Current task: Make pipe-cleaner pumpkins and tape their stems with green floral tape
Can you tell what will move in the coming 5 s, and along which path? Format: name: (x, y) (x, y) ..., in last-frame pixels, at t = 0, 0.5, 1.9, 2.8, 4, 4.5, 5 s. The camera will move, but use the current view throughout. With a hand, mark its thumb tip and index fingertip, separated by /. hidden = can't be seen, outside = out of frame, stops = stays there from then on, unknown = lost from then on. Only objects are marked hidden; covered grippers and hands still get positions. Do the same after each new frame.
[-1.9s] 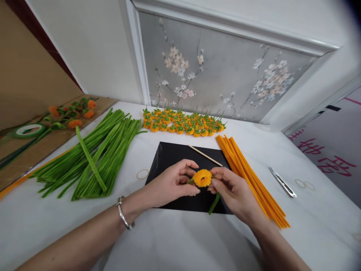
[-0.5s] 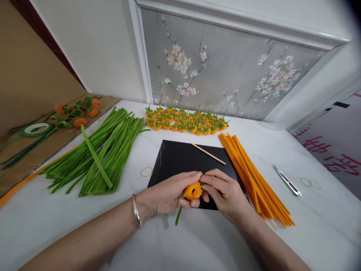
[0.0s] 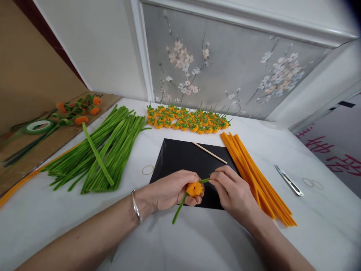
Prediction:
orange pipe-cleaner pumpkin with green stem: (195, 189) (193, 189) (202, 182) (207, 181) (203, 175) stops
left hand: (203, 180)/(201, 189) (203, 177)/(205, 171) (204, 179)/(202, 174) (206, 190)/(208, 184) (205, 169)/(202, 178) stops
right hand: (214, 180)/(207, 182) (202, 190)/(195, 176) (203, 191)/(199, 173) (210, 184)/(206, 175) (220, 178)/(208, 179) (213, 186)/(202, 185) (219, 175)/(218, 170)

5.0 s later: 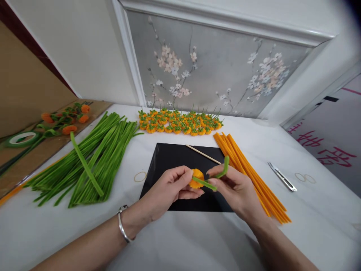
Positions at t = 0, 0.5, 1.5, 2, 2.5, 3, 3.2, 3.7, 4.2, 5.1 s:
orange pipe-cleaner pumpkin with green stem: (196, 179) (189, 193) (191, 182) (190, 193) (197, 207) (195, 188) (191, 181) (194, 182) stops
left hand: (196, 172)/(196, 182) (199, 179)/(198, 191) (198, 187)/(198, 176) (198, 203)/(200, 201) (202, 206)/(206, 213) (193, 192)/(203, 189) (195, 192)/(203, 170) (198, 188)/(203, 173) (201, 195)/(204, 168) (200, 181)/(203, 180)
right hand: (211, 179)/(210, 174) (201, 186)/(200, 190) (209, 179)/(212, 187) (206, 183)/(206, 189) (202, 185)/(198, 183) (197, 193)/(191, 185) (205, 189)/(197, 189) (203, 188)/(203, 185) (209, 184)/(201, 190) (207, 184)/(198, 184)

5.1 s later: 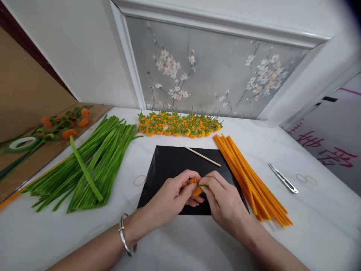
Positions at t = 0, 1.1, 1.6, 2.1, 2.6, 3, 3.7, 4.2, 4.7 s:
orange pipe-cleaner pumpkin with green stem: (195, 187) (193, 196) (198, 183) (198, 193) (200, 189) (197, 188) (197, 188) (199, 188) (202, 193)
left hand: (200, 184)/(203, 183) (196, 180)/(191, 203) (196, 193)/(202, 173) (201, 183)/(202, 199) (199, 186)/(202, 183) (197, 183)/(199, 181) (198, 185)/(199, 187) (197, 186)/(201, 188) (196, 192)/(206, 191)
right hand: (207, 187)/(198, 188) (208, 191)/(197, 196) (202, 185)/(200, 189) (209, 187)/(199, 189) (200, 188)/(200, 189) (204, 186)/(201, 177) (202, 188)/(198, 188) (201, 189)/(201, 188) (201, 187)/(205, 189)

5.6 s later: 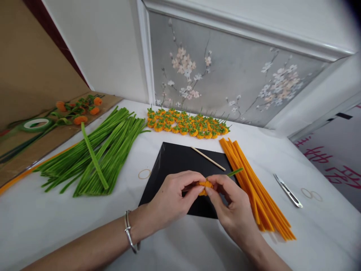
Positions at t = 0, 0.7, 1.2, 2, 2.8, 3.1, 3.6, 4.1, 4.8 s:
orange pipe-cleaner pumpkin with green stem: (205, 187) (207, 179) stops
left hand: (201, 186)/(209, 187) (207, 183)/(206, 178) (204, 177)/(204, 177) (205, 189)/(212, 182) (205, 182)/(210, 173) (206, 184)/(211, 174) (205, 184)/(210, 173) (205, 184)/(213, 173) (206, 194)/(212, 170)
right hand: (209, 189)/(207, 181) (214, 179)/(212, 169) (208, 185)/(206, 180) (210, 187)/(207, 178) (208, 189)/(206, 176) stops

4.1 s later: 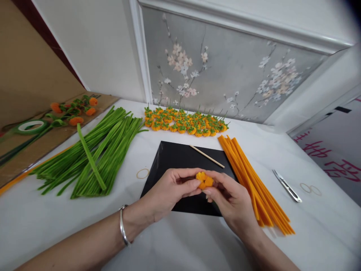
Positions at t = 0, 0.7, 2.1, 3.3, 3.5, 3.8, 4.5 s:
orange pipe-cleaner pumpkin with green stem: (204, 180) (205, 180) (198, 171) (201, 187) (201, 190) (203, 191) (200, 184)
left hand: (203, 183)/(210, 172) (204, 192)/(209, 168) (203, 179)/(203, 168) (206, 187)/(203, 188) (204, 190)/(204, 192) (209, 193)/(206, 194) (202, 186)/(204, 188)
right hand: (207, 188)/(203, 174) (207, 187)/(205, 173) (218, 179)/(213, 167) (214, 178)/(217, 178) (213, 181)/(212, 171) (204, 189)/(197, 192) (213, 183)/(207, 185)

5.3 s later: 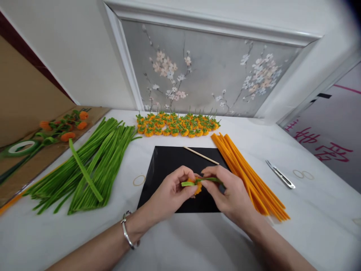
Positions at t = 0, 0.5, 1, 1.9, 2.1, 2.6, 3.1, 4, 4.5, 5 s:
orange pipe-cleaner pumpkin with green stem: (195, 185) (194, 181) (196, 180) (195, 180) (195, 182) (196, 183) (192, 185) (191, 190) (196, 194) (195, 180)
left hand: (201, 187)/(196, 185) (199, 185)/(198, 183) (196, 179)/(195, 176) (190, 184)/(197, 186) (192, 186)/(199, 187) (194, 188)/(199, 189) (195, 197)/(199, 189) (196, 197)/(198, 192) (196, 197)/(199, 196) (191, 191)/(202, 189)
right hand: (206, 181)/(203, 178) (200, 185)/(195, 179) (204, 179)/(199, 176) (206, 185)/(202, 188) (202, 188)/(201, 191) (196, 185)/(200, 185) (195, 187)/(197, 189) (196, 187)/(200, 193) (209, 192)/(199, 197) (198, 185)/(201, 197)

